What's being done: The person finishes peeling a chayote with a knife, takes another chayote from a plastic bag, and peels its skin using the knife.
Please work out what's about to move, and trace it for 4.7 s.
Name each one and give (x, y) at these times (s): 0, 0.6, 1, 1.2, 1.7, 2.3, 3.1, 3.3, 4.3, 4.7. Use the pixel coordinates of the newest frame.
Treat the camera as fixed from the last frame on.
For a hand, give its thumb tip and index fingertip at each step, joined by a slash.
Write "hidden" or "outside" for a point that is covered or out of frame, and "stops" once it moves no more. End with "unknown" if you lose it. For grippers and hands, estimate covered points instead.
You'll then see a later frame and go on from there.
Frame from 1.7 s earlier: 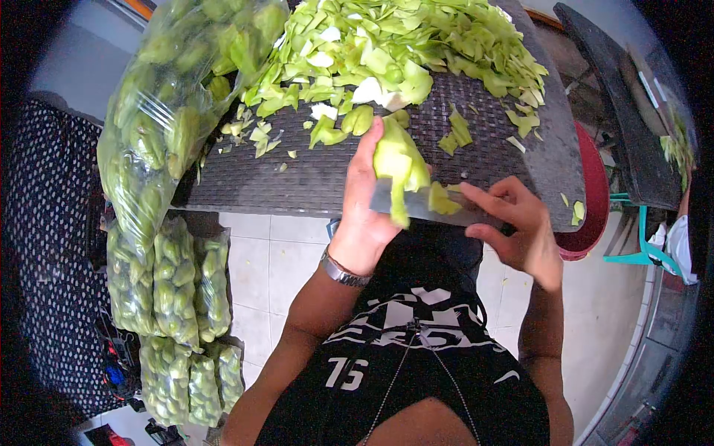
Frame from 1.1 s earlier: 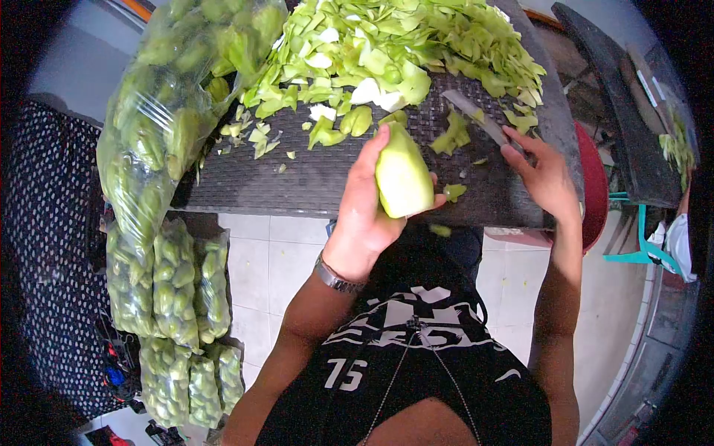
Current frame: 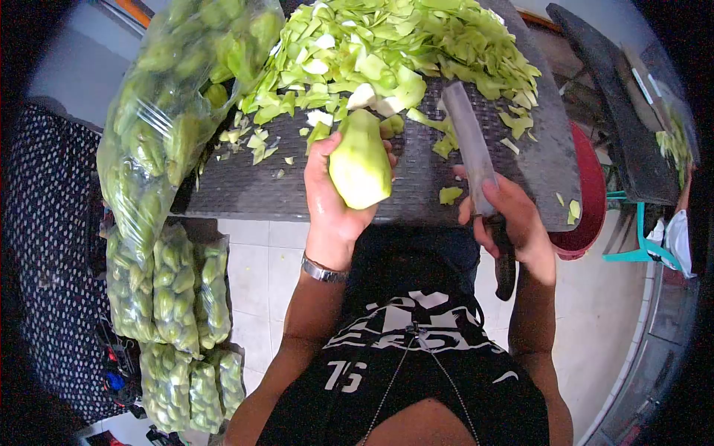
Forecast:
pale green chayote: (360, 162) (369, 159) (400, 160) (399, 162) (401, 163) (403, 163) (397, 175) (398, 169) (395, 171) (402, 164)
black-handled kitchen knife: (481, 184) (471, 151) (397, 209) (395, 218) (401, 214) (410, 210) (494, 152) (459, 149) (489, 153) (400, 210)
left hand: (331, 133)/(374, 125) (340, 129)/(376, 124) (370, 139)/(408, 137) (369, 138)/(406, 136) (373, 141)/(409, 137) (378, 143)/(411, 140) (370, 145)/(413, 145) (366, 141)/(403, 139) (369, 139)/(403, 137) (380, 142)/(413, 141)
right hand: (494, 180)/(464, 171) (471, 184)/(477, 165) (424, 253)/(414, 197) (429, 246)/(420, 198) (430, 249)/(424, 197) (438, 243)/(431, 192) (508, 138)/(481, 142) (471, 177)/(456, 162) (496, 170)/(490, 156) (435, 249)/(425, 203)

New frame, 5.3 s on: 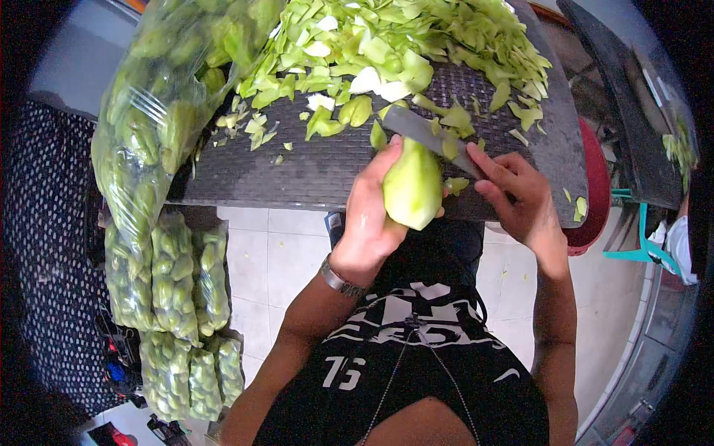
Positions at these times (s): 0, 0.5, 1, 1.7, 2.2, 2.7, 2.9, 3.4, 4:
pale green chayote: (412, 182) (410, 167) (411, 181) (409, 188) (400, 175) (384, 151) (405, 144) (407, 169) (410, 163)
black-handled kitchen knife: (448, 148) (413, 198) (440, 179) (441, 180) (457, 146) (449, 142) (404, 190) (461, 135) (425, 186)
left hand: (391, 141)/(425, 145) (387, 138)/(419, 135) (389, 144)/(427, 149) (375, 156)/(415, 158) (376, 143)/(416, 146) (356, 119)/(386, 115) (378, 125)/(410, 124) (392, 135)/(421, 139) (382, 137)/(414, 138)
right hand: (479, 187)/(472, 146) (455, 232)/(441, 191) (477, 216)/(464, 175) (476, 211)/(464, 173) (493, 172)/(485, 140) (475, 180)/(475, 132) (438, 229)/(427, 181) (485, 181)/(482, 144) (460, 219)/(451, 178)

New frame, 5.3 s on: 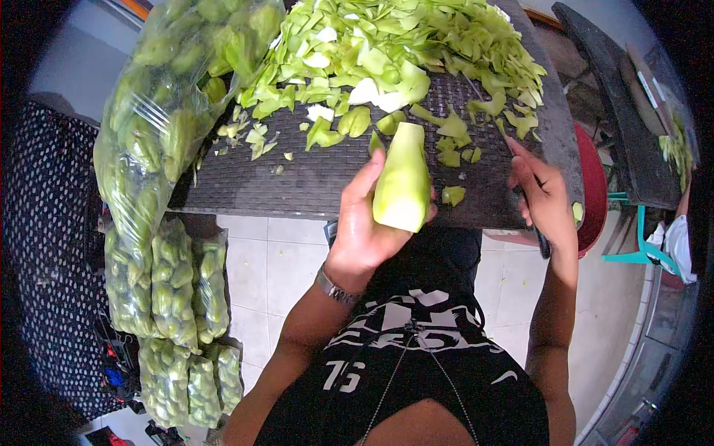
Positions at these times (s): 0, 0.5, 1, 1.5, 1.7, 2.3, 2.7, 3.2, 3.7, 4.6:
pale green chayote: (403, 181) (409, 161) (411, 164) (406, 185) (401, 185) (397, 156) (403, 162) (413, 166) (413, 166) (413, 157)
black-handled kitchen knife: (511, 156) (405, 206) (412, 209) (439, 168) (454, 153) (408, 201) (391, 213) (390, 220) (392, 216) (399, 205)
left hand: (368, 147)/(415, 150) (383, 143)/(418, 142) (381, 147)/(415, 141) (385, 156)/(424, 158) (383, 154)/(425, 160) (368, 135)/(405, 139) (375, 132)/(412, 147) (384, 131)/(416, 144) (381, 136)/(415, 140) (378, 151)/(418, 139)
right hand: (513, 166)/(508, 147) (436, 251)/(433, 201) (444, 245)/(437, 200) (473, 198)/(463, 161) (489, 179)/(477, 148) (436, 234)/(446, 170) (413, 248)/(443, 202) (412, 250)/(446, 208) (417, 240)/(451, 206) (422, 233)/(456, 199)

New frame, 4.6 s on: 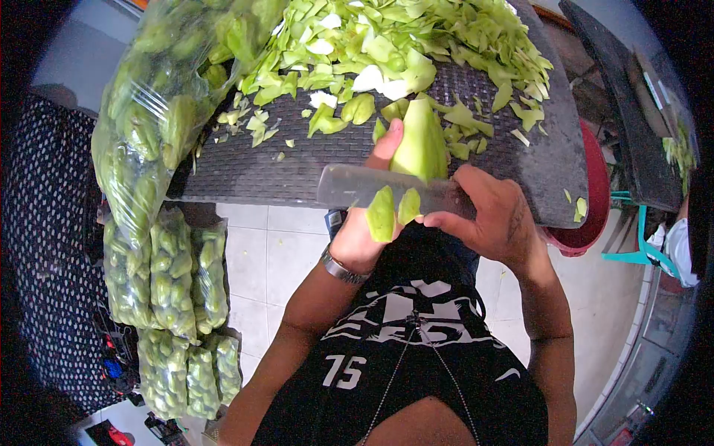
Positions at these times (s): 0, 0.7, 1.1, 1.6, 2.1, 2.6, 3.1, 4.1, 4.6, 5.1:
pale green chayote: (419, 145) (401, 157) (404, 145) (407, 142) (397, 154) (419, 151) (417, 165) (410, 180) (402, 168) (391, 171)
black-handled kitchen knife: (404, 194) (497, 116) (399, 179) (403, 184) (476, 131) (413, 193) (425, 183) (417, 162) (424, 159) (509, 117)
left hand: (384, 137)/(425, 126) (374, 123)/(415, 129) (368, 125)/(404, 125) (379, 122)/(408, 120) (366, 124)/(408, 130) (395, 127)/(433, 136) (395, 130)/(431, 145) (396, 154)/(419, 146) (382, 126)/(425, 142) (373, 131)/(417, 150)
right hand: (428, 223)/(463, 189) (507, 125)/(522, 143) (423, 213)/(452, 195) (425, 213)/(454, 187) (482, 147)/(499, 160) (436, 222)/(464, 186) (446, 213)/(475, 183) (442, 195)/(471, 174) (449, 184)/(472, 176) (513, 130)/(524, 146)

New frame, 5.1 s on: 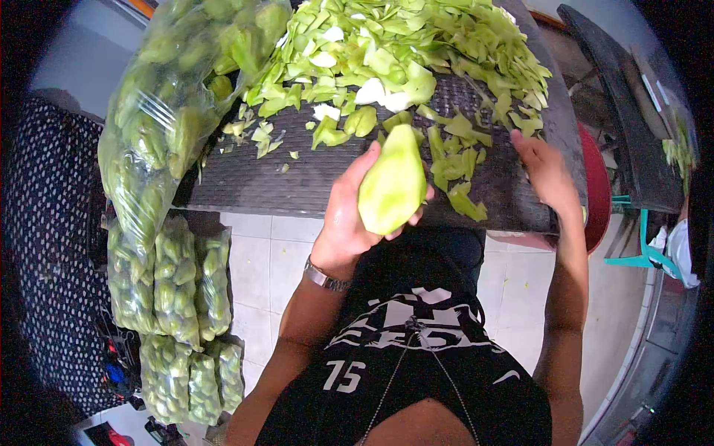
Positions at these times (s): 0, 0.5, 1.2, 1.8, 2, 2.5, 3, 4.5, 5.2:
pale green chayote: (393, 183) (408, 156) (406, 173) (417, 158) (405, 180) (408, 188) (414, 206) (329, 194) (353, 202)
black-handled kitchen knife: (508, 127) (406, 199) (492, 128) (413, 204) (446, 168) (472, 145) (463, 119) (368, 108) (402, 120)
left hand: (375, 145)/(418, 162) (380, 136)/(416, 138) (384, 147)/(424, 149) (386, 151)/(418, 136) (376, 153)/(419, 157) (406, 199)/(434, 165) (419, 240)/(431, 184) (340, 220)/(347, 171) (360, 228)/(374, 174)
right hand: (512, 140)/(523, 156) (428, 231)/(459, 203) (498, 141)/(504, 157) (436, 232)/(466, 200) (468, 196)/(491, 183) (480, 155)/(478, 176) (460, 115)/(453, 113) (417, 159)/(409, 139) (499, 157)/(502, 145)

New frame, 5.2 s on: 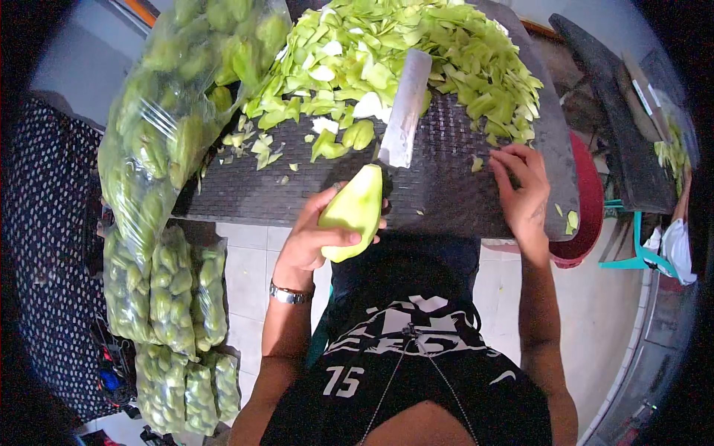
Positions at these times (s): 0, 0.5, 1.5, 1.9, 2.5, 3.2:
pale green chayote: (353, 213) (421, 239) (387, 216) (398, 188) (409, 163) (415, 169)
black-handled kitchen knife: (399, 134) (487, 169) (510, 197) (436, 188) (412, 207) (405, 215)
left hand: (360, 238)/(373, 186) (404, 250)/(452, 210) (354, 192)/(406, 187) (376, 145)/(407, 144) (381, 131)/(409, 128) (397, 131)/(421, 126)
right hand: (492, 168)/(495, 156) (498, 170)/(462, 174) (496, 237)/(492, 166) (449, 229)/(461, 172) (430, 236)/(451, 166) (424, 242)/(448, 160)

